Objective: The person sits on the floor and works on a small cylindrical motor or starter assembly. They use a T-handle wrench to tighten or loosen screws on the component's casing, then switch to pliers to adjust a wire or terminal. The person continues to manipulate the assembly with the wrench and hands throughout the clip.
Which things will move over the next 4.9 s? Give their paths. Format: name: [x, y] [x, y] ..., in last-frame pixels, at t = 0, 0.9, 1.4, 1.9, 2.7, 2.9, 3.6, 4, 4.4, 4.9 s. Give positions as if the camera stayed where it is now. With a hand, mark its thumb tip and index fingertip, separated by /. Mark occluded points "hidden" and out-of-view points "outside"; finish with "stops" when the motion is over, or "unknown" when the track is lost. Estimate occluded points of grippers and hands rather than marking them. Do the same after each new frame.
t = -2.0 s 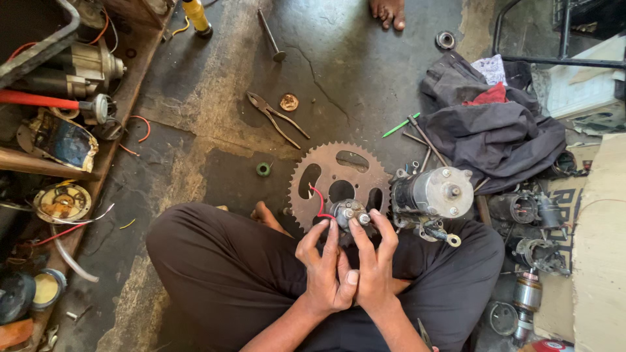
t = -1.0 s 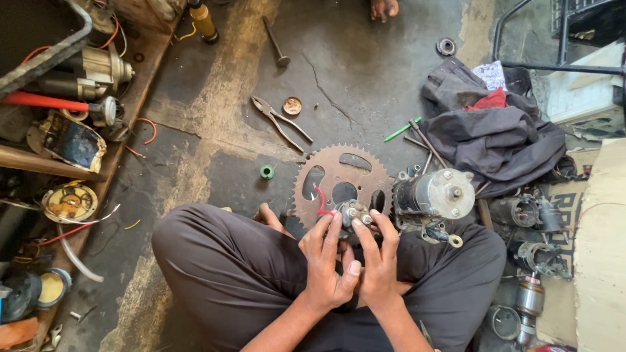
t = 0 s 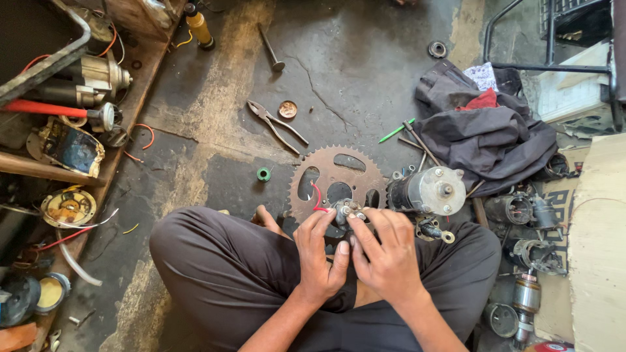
left hand: [345, 243]/[329, 212] [343, 242]/[327, 214] [343, 231]/[333, 212] [346, 230]/[331, 211] [346, 234]/[336, 211] [346, 236]/[336, 211] [345, 237]/[334, 211] [341, 236]/[333, 210] stops
right hand: [355, 239]/[352, 216] [375, 236]/[402, 225] [353, 221]/[354, 206] [359, 236]/[356, 222] [360, 240]/[362, 222] [358, 241]/[357, 224] [349, 250]/[366, 220] [351, 251]/[352, 223] [351, 255]/[361, 222] [351, 254]/[350, 220]

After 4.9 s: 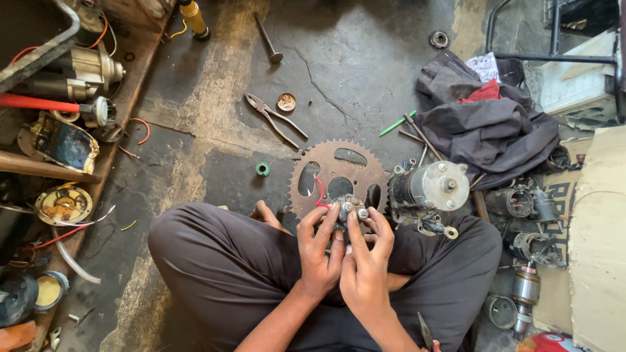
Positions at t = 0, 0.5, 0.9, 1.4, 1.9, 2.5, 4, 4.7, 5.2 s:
left hand: [338, 232]/[335, 207] [344, 233]/[332, 201] [346, 221]/[337, 197] [348, 221]/[329, 195] [349, 225]/[331, 197] [348, 228]/[328, 197] [353, 230]/[330, 204] [349, 222]/[330, 204] [343, 227]/[325, 203]
right hand: [351, 249]/[351, 216] [354, 246]/[367, 213] [356, 236]/[368, 207] [357, 225]/[366, 193] [351, 220]/[367, 183] [342, 217]/[360, 183] [348, 232]/[373, 184] [360, 242]/[372, 195] [360, 232]/[384, 199]

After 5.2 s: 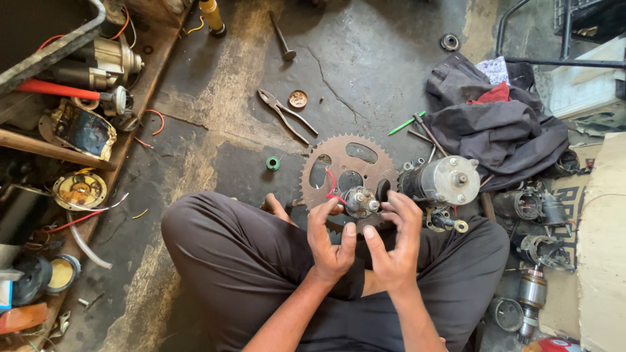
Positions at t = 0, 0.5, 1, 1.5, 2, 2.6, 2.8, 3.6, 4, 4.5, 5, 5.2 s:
left hand: [351, 222]/[334, 197] [352, 222]/[346, 192] stops
right hand: [368, 227]/[393, 196] [350, 230]/[371, 196] [340, 235]/[368, 201] [334, 240]/[366, 203] [337, 240]/[371, 207] [344, 239]/[382, 207] [344, 234]/[378, 206] [335, 240]/[366, 209] [334, 248]/[367, 211] [337, 248]/[368, 213] [335, 238]/[364, 208] [337, 236]/[364, 209]

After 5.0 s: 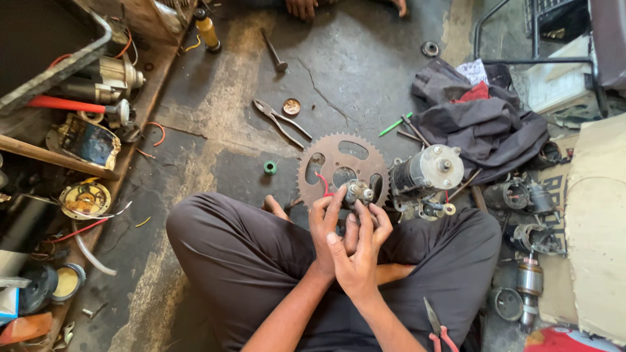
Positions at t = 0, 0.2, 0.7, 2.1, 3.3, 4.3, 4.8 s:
left hand: [352, 217]/[341, 188] [350, 216]/[341, 188] [351, 216]/[333, 194] [339, 207]/[329, 179] [357, 212]/[347, 190] [358, 210]/[343, 185] [363, 211]/[345, 191]
right hand: [333, 235]/[360, 204] [335, 233]/[360, 205] [348, 228]/[384, 200] [348, 196]/[373, 170] [351, 190]/[372, 159] [345, 201]/[365, 171] [355, 206]/[369, 176]

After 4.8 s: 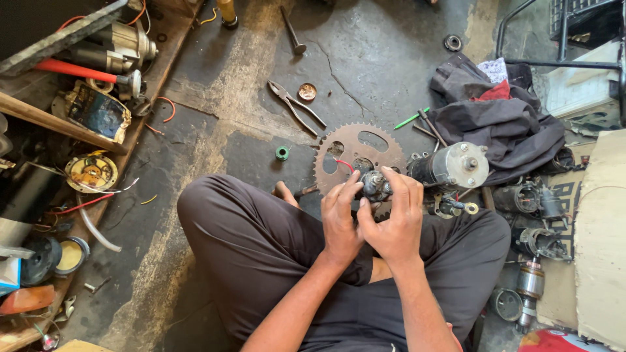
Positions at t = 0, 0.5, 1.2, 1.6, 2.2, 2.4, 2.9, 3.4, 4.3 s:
right hand: [368, 199]/[387, 170] [364, 200]/[384, 169] [361, 196]/[382, 169] [363, 195]/[383, 168] [365, 195]/[386, 167] [363, 199]/[388, 169] [360, 212]/[370, 187] [360, 215]/[383, 190] [355, 214]/[377, 190]

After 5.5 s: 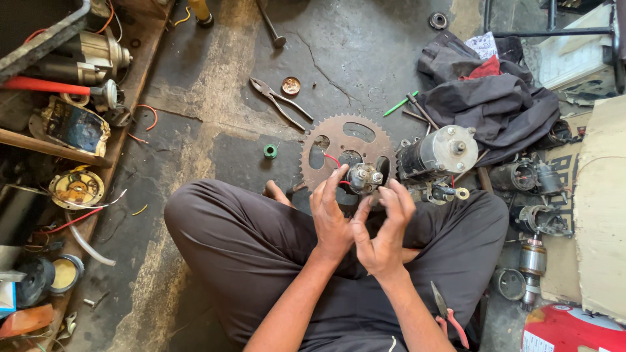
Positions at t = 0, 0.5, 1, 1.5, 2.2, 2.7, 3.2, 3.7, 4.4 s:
small solenoid with red wire: [363, 178] [361, 178] [361, 178] [354, 186] [341, 172] [270, 143] [257, 141] [248, 134] [248, 134]
rusty sprocket stand: [347, 159] [347, 159] [347, 159] [347, 159] [334, 157] [275, 133] [266, 130] [263, 124] [263, 124]
metal T-handle wrench: [431, 122] [431, 122] [431, 122] [431, 122] [431, 122] [431, 122] [431, 122] [434, 138] [473, 149]
left hand: [371, 198]/[337, 171] [365, 204]/[325, 150] [341, 218]/[318, 173] [348, 212]/[352, 173] [295, 139]/[296, 125] [221, 91]/[237, 90] [200, 77]/[213, 78] [390, 195]/[361, 158] [427, 204]/[390, 150]
right hand: [356, 219]/[387, 190] [390, 243]/[394, 240] [384, 239]/[383, 240] [374, 245]/[378, 232] [336, 212]/[343, 219] [270, 195]/[278, 201] [330, 269]/[338, 269] [447, 171]/[467, 164] [504, 162]/[512, 160]

